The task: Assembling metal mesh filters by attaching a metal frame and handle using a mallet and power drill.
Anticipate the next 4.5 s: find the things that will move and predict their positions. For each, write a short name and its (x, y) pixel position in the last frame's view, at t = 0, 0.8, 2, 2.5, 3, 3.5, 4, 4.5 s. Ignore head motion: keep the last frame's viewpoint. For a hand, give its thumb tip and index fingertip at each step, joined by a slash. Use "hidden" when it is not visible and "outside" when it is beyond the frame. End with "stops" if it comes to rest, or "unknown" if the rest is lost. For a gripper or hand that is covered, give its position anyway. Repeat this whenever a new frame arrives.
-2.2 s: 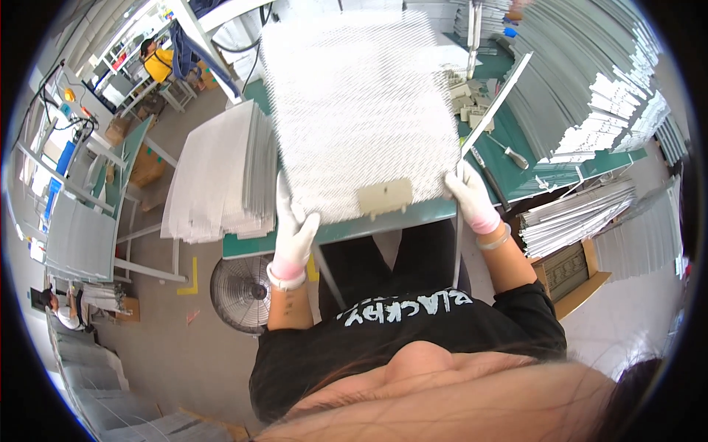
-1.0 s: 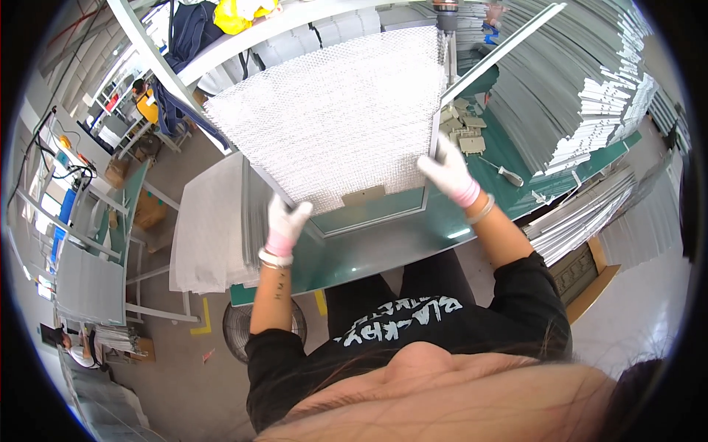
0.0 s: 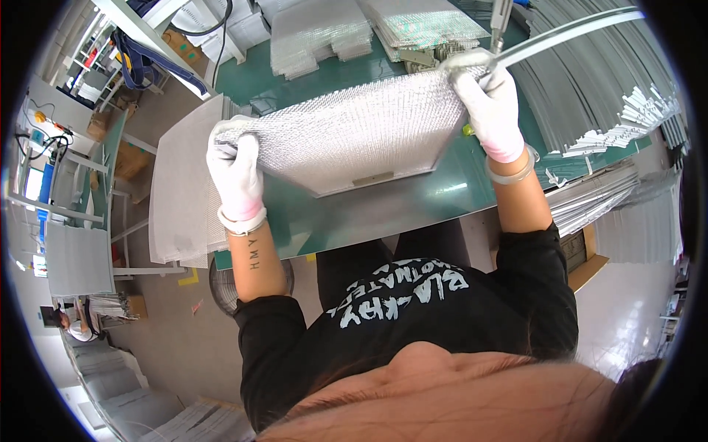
metal mesh filter panel with handle: (354, 135) (398, 247) (368, 133) (366, 130) (359, 129) (361, 142) (349, 144) (340, 140)
aluminium frame strip: (456, 130) (464, 184) (453, 132) (453, 128) (455, 131) (453, 139) (443, 144) (440, 142)
left hand: (253, 136)/(247, 129) (314, 204)/(326, 196) (276, 146)/(269, 133) (267, 132)/(259, 117) (272, 125)/(261, 109) (287, 127)/(272, 110) (281, 116)/(226, 116) (250, 124)/(224, 112)
right hand: (451, 76)/(447, 68) (496, 241)/(488, 228) (455, 89)/(449, 80) (446, 85)/(490, 24) (437, 71)/(382, 42) (364, 92)/(301, 80) (372, 96)/(313, 84) (363, 96)/(305, 79)

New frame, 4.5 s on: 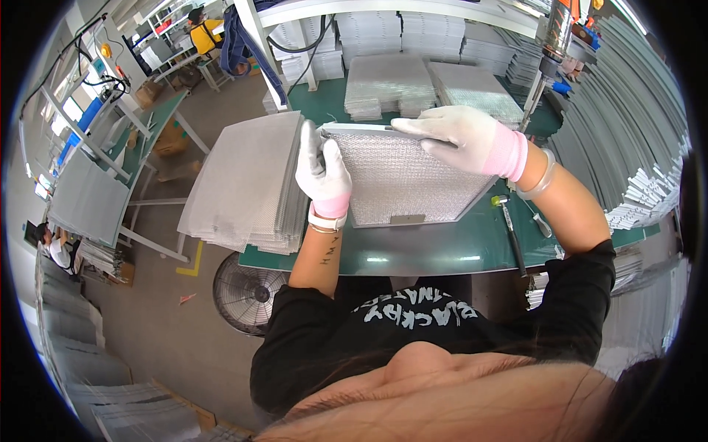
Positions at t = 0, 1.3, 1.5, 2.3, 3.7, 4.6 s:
metal mesh filter panel with handle: (404, 177) (386, 170) (398, 166) (396, 166) (408, 162) (404, 159)
aluminium frame strip: (478, 196) (386, 148) (404, 135) (405, 134) (418, 138) (410, 131)
mallet with yellow head: (510, 228) (513, 225) (558, 195) (544, 165) (511, 218) (511, 218)
power drill with screw feeder: (556, 39) (556, 39) (556, 39) (556, 39) (555, 94) (522, 91)
left hand: (330, 143)/(313, 124) (472, 180)/(484, 171) (488, 173)/(488, 135) (486, 168)/(484, 135) (500, 183)/(489, 188) (507, 190)/(505, 181)
right hand: (432, 147)/(395, 122) (510, 251)/(514, 233) (553, 234)/(557, 201) (559, 206)/(559, 164) (558, 4)/outside (576, 47)/(546, 46)

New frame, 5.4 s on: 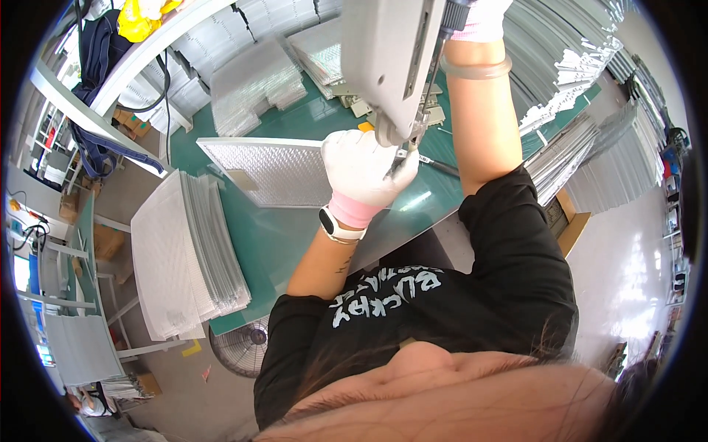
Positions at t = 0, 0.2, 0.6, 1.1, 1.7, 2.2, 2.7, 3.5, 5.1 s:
metal mesh filter panel with handle: (288, 172) (286, 173) (286, 172) (263, 184) (276, 196) (288, 207) (322, 236) (406, 274) (406, 275)
aluminium frame strip: (288, 141) (286, 141) (274, 139) (221, 159) (254, 184) (284, 206) (391, 216) (414, 256) (406, 253)
power drill with screw feeder: (404, 44) (373, 47) (344, 50) (326, 68) (332, 97) (380, 57) (371, 97) (347, 160) (412, 70)
left hand: (408, 150)/(398, 148) (410, 149)/(406, 134) (409, 147)/(404, 140) (407, 152)/(402, 151) (411, 160)/(402, 153) (393, 219)/(376, 229) (341, 273)/(334, 262) (386, 269)/(370, 264) (387, 264)/(373, 255)

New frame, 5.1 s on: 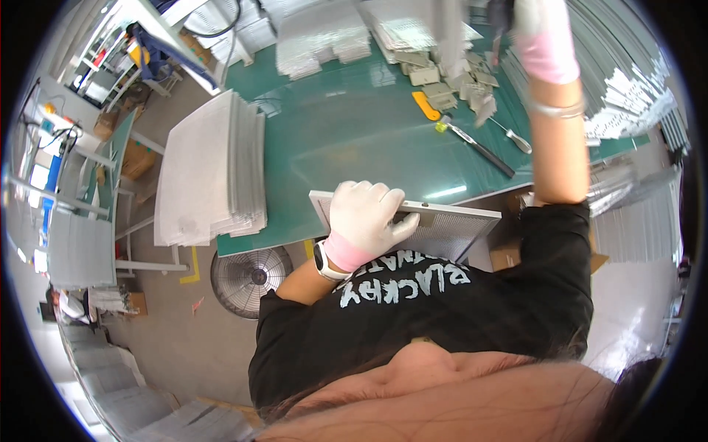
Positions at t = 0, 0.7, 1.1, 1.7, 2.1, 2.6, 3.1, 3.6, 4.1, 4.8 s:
metal mesh filter panel with handle: (426, 230) (525, 107) hidden hidden hidden hidden hidden hidden hidden hidden
aluminium frame strip: (431, 208) (654, 168) hidden hidden hidden hidden hidden hidden hidden hidden
power drill with screw feeder: (470, 22) outside stops
notched mesh sheet: (199, 166) (199, 166) (202, 167) (296, 121) (353, 147) (352, 151) (348, 145) (348, 145) hidden hidden
notched mesh sheet: hidden hidden hidden hidden (325, 27) (311, 26) (340, 98) (343, 134) (344, 138) (365, 139)
left hand: (410, 215)/(400, 200) (222, 217)/(194, 208) (197, 239)/(190, 217) (354, 202)/(357, 187) (355, 180)/(338, 156) (344, 183)/(325, 154) (293, 164)/(301, 143) (327, 201)/(305, 190) (329, 204)/(307, 191) (334, 199)/(322, 171)
right hand: outside (626, 208)/(650, 187) unknown

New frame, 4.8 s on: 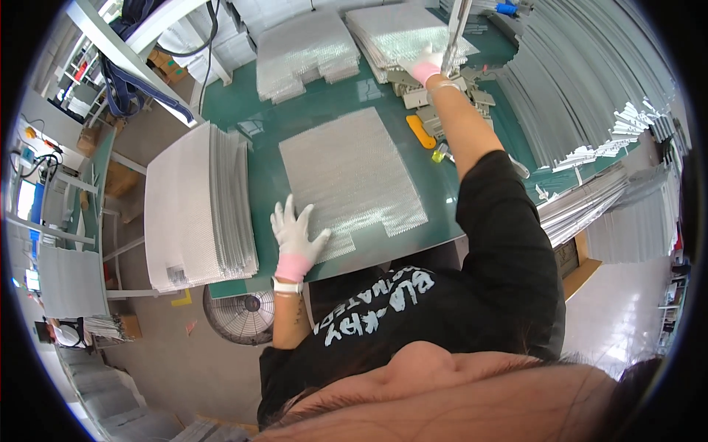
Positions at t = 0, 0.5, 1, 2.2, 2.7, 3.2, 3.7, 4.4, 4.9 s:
shiny notched mesh sheet: (409, 33) (404, 34) (398, 34) (423, 46) (447, 54) (323, 122) (342, 171) (347, 180) (353, 201)
left hand: (323, 238)/(308, 210) (330, 257)/(311, 228) (330, 262)/(313, 236) (355, 253)/(350, 228) (366, 247)/(362, 223) (335, 219)/(329, 196) (331, 233)/(297, 209) (332, 232)/(303, 208) (334, 254)/(317, 221)
right hand: (397, 64)/(424, 46) (405, 76)/(426, 58) (433, 32)/(461, 21) (451, 81)/(471, 63) (490, 73)/(511, 61) (404, 222)/(432, 172) (404, 207)/(415, 165) (401, 208)/(408, 180) (467, 124)/(487, 105)

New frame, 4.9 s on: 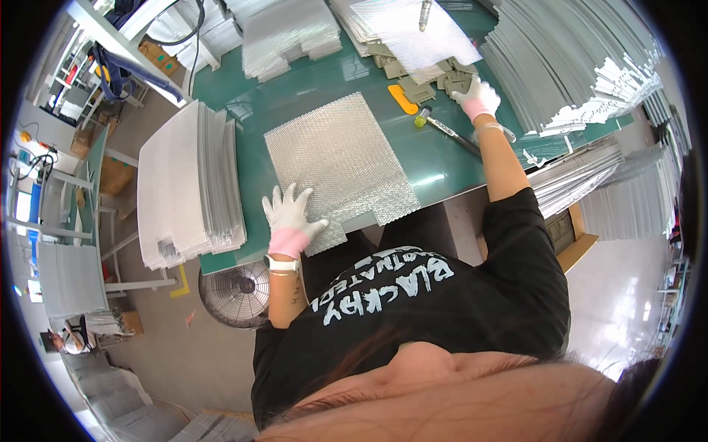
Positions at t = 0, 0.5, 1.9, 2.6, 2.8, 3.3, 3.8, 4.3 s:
shiny notched mesh sheet: (341, 168) (337, 171) (338, 176) (357, 183) (361, 182) (353, 149) (341, 148) (341, 148)
grey plastic handle: (465, 97) (442, 126) (364, 241) (410, 237) (412, 235) (367, 198) stops
left hand: (323, 221)/(306, 189) (333, 237)/(347, 239) (356, 248)/(368, 245) (399, 225)/(399, 194) (397, 225)/(398, 196) (362, 188)/(369, 165) (401, 260)/(411, 245) (399, 260)/(407, 248)
right hand: (455, 93)/(475, 76) (449, 134)/(450, 129) (382, 228)/(380, 234) (416, 222)/(406, 222) (412, 220)/(407, 220) (427, 222)/(428, 213) (523, 217)/(519, 226) (516, 196)/(515, 190)

